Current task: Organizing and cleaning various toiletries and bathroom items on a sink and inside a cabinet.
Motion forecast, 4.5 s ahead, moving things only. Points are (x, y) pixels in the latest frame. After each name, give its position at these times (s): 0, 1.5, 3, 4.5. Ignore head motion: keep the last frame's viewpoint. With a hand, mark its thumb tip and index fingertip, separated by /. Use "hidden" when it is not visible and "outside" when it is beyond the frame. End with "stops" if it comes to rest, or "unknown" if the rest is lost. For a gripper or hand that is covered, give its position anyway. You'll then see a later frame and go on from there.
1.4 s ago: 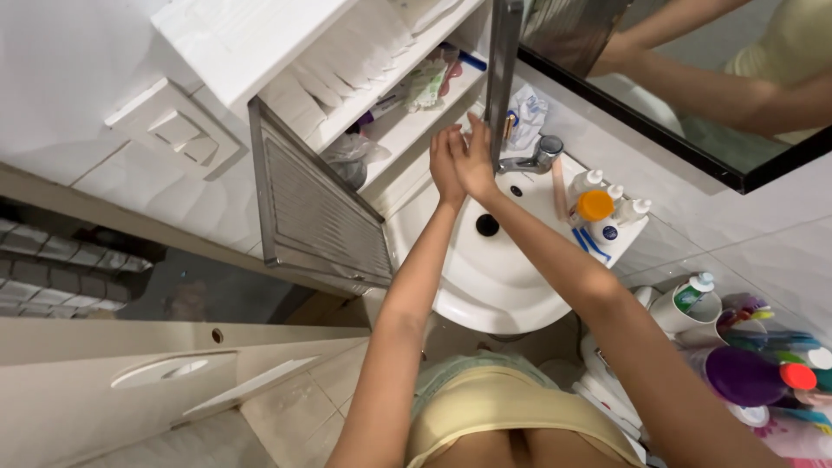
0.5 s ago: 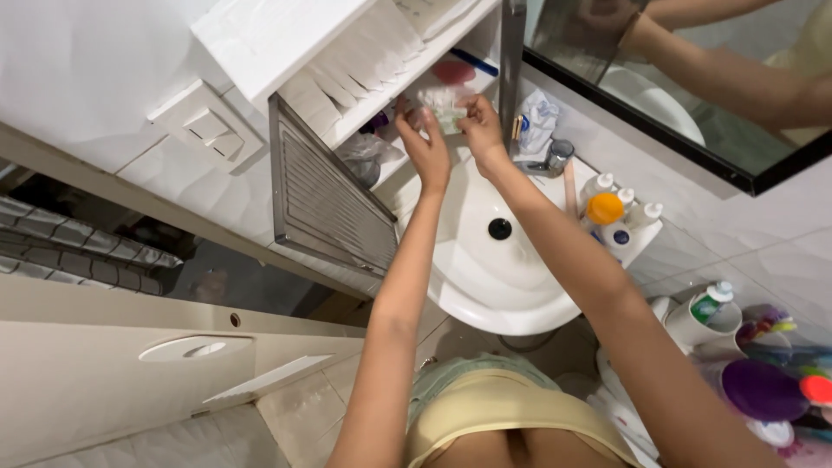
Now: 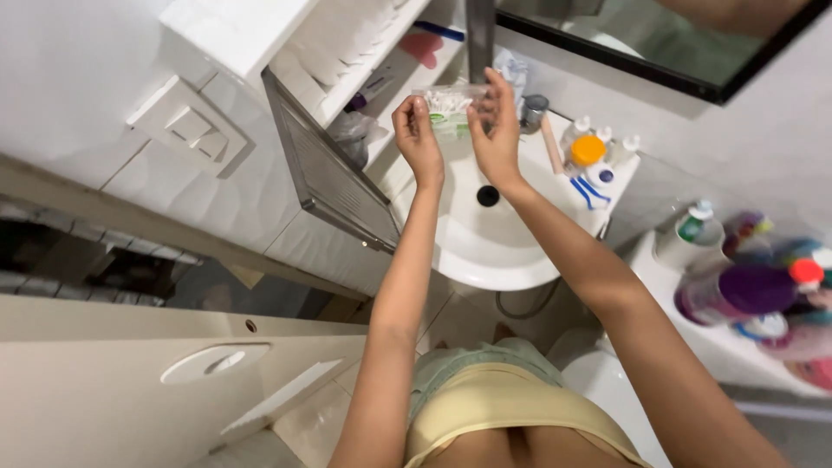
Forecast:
clear packet of cotton swabs with green label: (449, 110) (552, 199) (565, 204) hidden
ribbed smoky cabinet door with gold handle: (480, 45) (480, 45) (480, 45) (442, 52)
left hand: (417, 106)/(417, 97) (560, 178)/(561, 175) (580, 181)/(581, 179) (467, 133)/(440, 124)
right hand: (468, 107)/(479, 77) (586, 187)/(589, 173) (592, 191)/(596, 186) (577, 104)/(582, 98)

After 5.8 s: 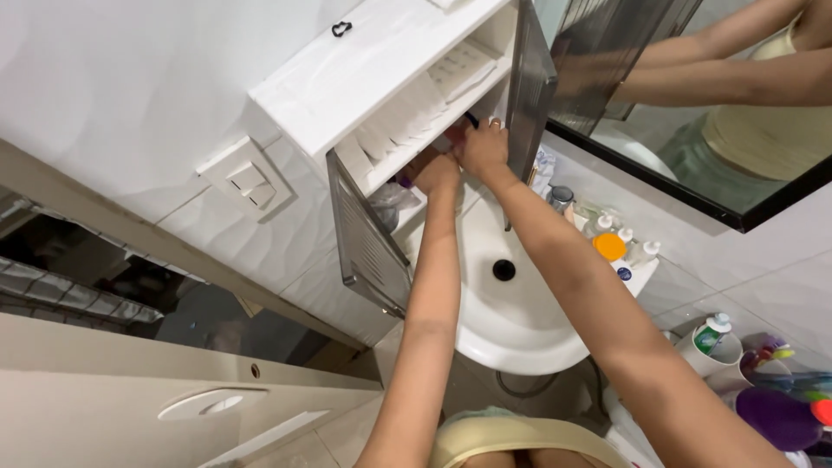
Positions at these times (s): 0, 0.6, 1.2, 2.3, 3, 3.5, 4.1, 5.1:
white tube with purple cap: hidden (446, 150) (480, 292) (490, 301) stops
flat pink gua sha stone: (455, 133) (463, 180) (510, 287) (513, 309) stops
dark blue razor: (471, 120) (497, 230) (517, 318) (518, 337) stops
pink spray bottle with black top: hidden hidden hidden (378, 196) (396, 178) (426, 197) (460, 201) (597, 297)
left hand: (451, 147)/(419, 137) (450, 176)/(439, 175) (488, 285)/(478, 301) (428, 241)/(393, 224) (404, 224)/(376, 213) (392, 200)/(370, 191) (433, 207)/(409, 194) (571, 296)/(560, 280)
right hand: (455, 151)/(471, 132) (465, 190)/(472, 171) (504, 291)/(503, 298) (400, 221)/(396, 182) (390, 196)/(399, 167) (417, 207)/(418, 186) (450, 211)/(453, 197) (595, 298)/(609, 296)

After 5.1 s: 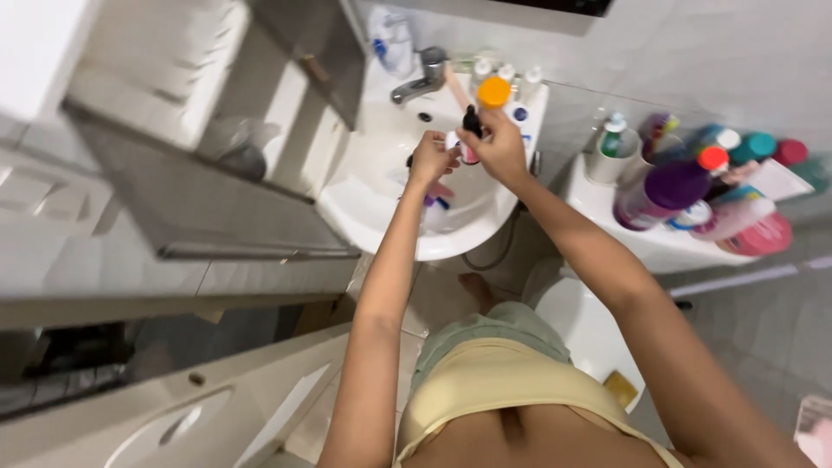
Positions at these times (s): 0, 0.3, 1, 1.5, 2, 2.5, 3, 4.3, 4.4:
pink spray bottle with black top: (471, 134) (560, 102) (567, 75) (562, 68) (539, 95) stops
left hand: (458, 147)/(444, 138) (516, 128)/(509, 128) (539, 107)/(519, 106) (538, 109)/(514, 108) (450, 113)/(436, 114) (296, 160)/(242, 172) (264, 181)/(208, 188) (369, 159)/(365, 153) (384, 158)/(381, 151)
right hand: (459, 133)/(473, 125) (552, 94)/(566, 92) (559, 71)/(573, 61) (553, 71)/(576, 53) (449, 111)/(449, 95) (258, 162)/(249, 131) (226, 125)/(211, 122) (377, 155)/(371, 147) (395, 155)/(390, 146)

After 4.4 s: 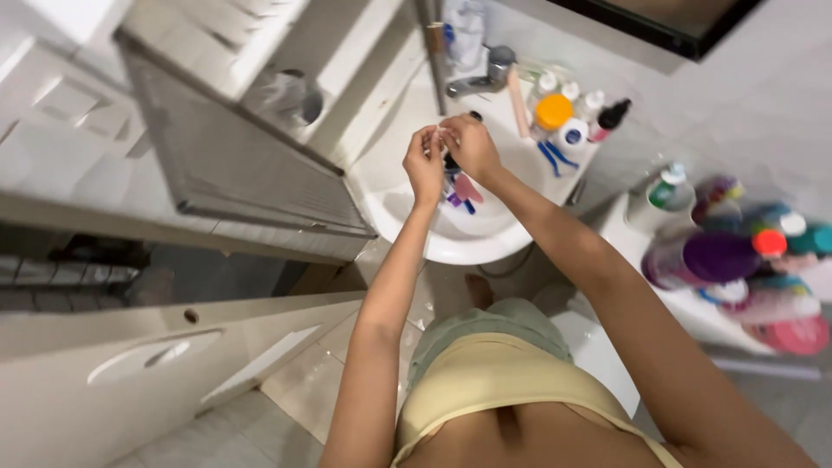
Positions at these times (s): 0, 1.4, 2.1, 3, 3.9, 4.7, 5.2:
round gray jar: (304, 104) (304, 104) (304, 104) (314, 102) (458, 47) (443, 57) (443, 57)
clear plastic bag of pink cotton pads: (279, 94) (279, 94) (279, 94) (279, 94) (279, 94) (279, 94) (317, 81)
left hand: (433, 134)/(432, 127) (464, 167)/(462, 162) (495, 107)/(494, 100) (336, 134)/(290, 122) (449, 82)/(437, 68) (367, 115)/(366, 114) (329, 125)/(301, 120)
right hand: (446, 134)/(443, 124) (488, 173)/(488, 165) (503, 124)/(501, 120) (312, 129)/(308, 70) (458, 66)/(455, 41) (305, 108)/(312, 81) (340, 43)/(320, 48)

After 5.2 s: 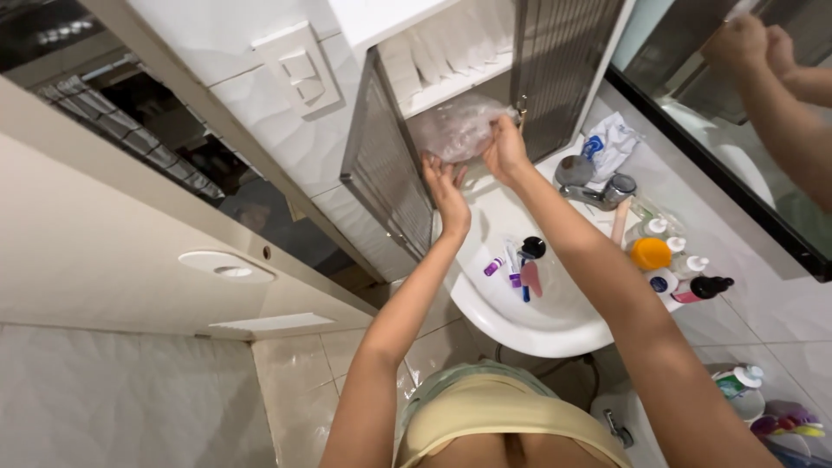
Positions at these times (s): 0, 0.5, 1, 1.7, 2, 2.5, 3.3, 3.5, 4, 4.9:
clear plastic bag of pink cotton pads: (458, 130) (478, 161) (444, 162) (449, 157) (466, 159) (479, 174) (461, 168) (457, 166) (467, 167) (463, 210)
left hand: (446, 167)/(427, 151) (482, 177)/(449, 151) (456, 172)/(434, 163) (456, 171)/(419, 158) (472, 194)/(440, 166) (450, 168)/(473, 154) (421, 175)/(454, 153) (443, 175)/(457, 160) (465, 164)/(465, 152) (439, 168)/(438, 167)
right hand: (493, 114)/(476, 109) (485, 140)/(474, 142) (528, 160)/(543, 111) (446, 203)/(446, 184) (449, 179)/(465, 150) (487, 166)/(472, 159) (473, 190)/(479, 171) (478, 175)/(474, 172) (475, 201)/(488, 164) (463, 224)/(466, 231)

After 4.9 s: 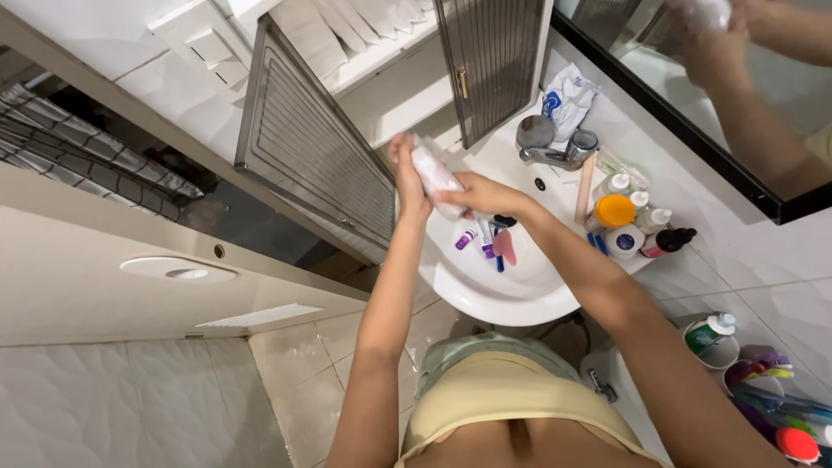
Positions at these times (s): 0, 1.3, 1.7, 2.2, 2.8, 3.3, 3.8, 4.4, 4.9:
ribbed smoky cabinet door with gold handle: (491, 62) (491, 62) (491, 62) (491, 62) (460, 88) (476, 79) (519, 122) (519, 122) hidden
clear plastic bag of pink cotton pads: (437, 178) (522, 120) (553, 100) (527, 107) (527, 107) (527, 107) (527, 107) (527, 107) hidden
left hand: (405, 136)/(405, 136) (542, 137)/(520, 108) (541, 119)/(533, 96) (519, 121)/(513, 106) (427, 173)/(421, 140) (446, 176)/(451, 163) (498, 200)/(515, 181) outside outside
right hand: (438, 192)/(442, 200) (523, 144)/(545, 111) (542, 123)/(575, 85) (526, 125)/(572, 93) (428, 170)/(438, 128) (440, 175)/(470, 133) (502, 197)/(520, 169) outside outside

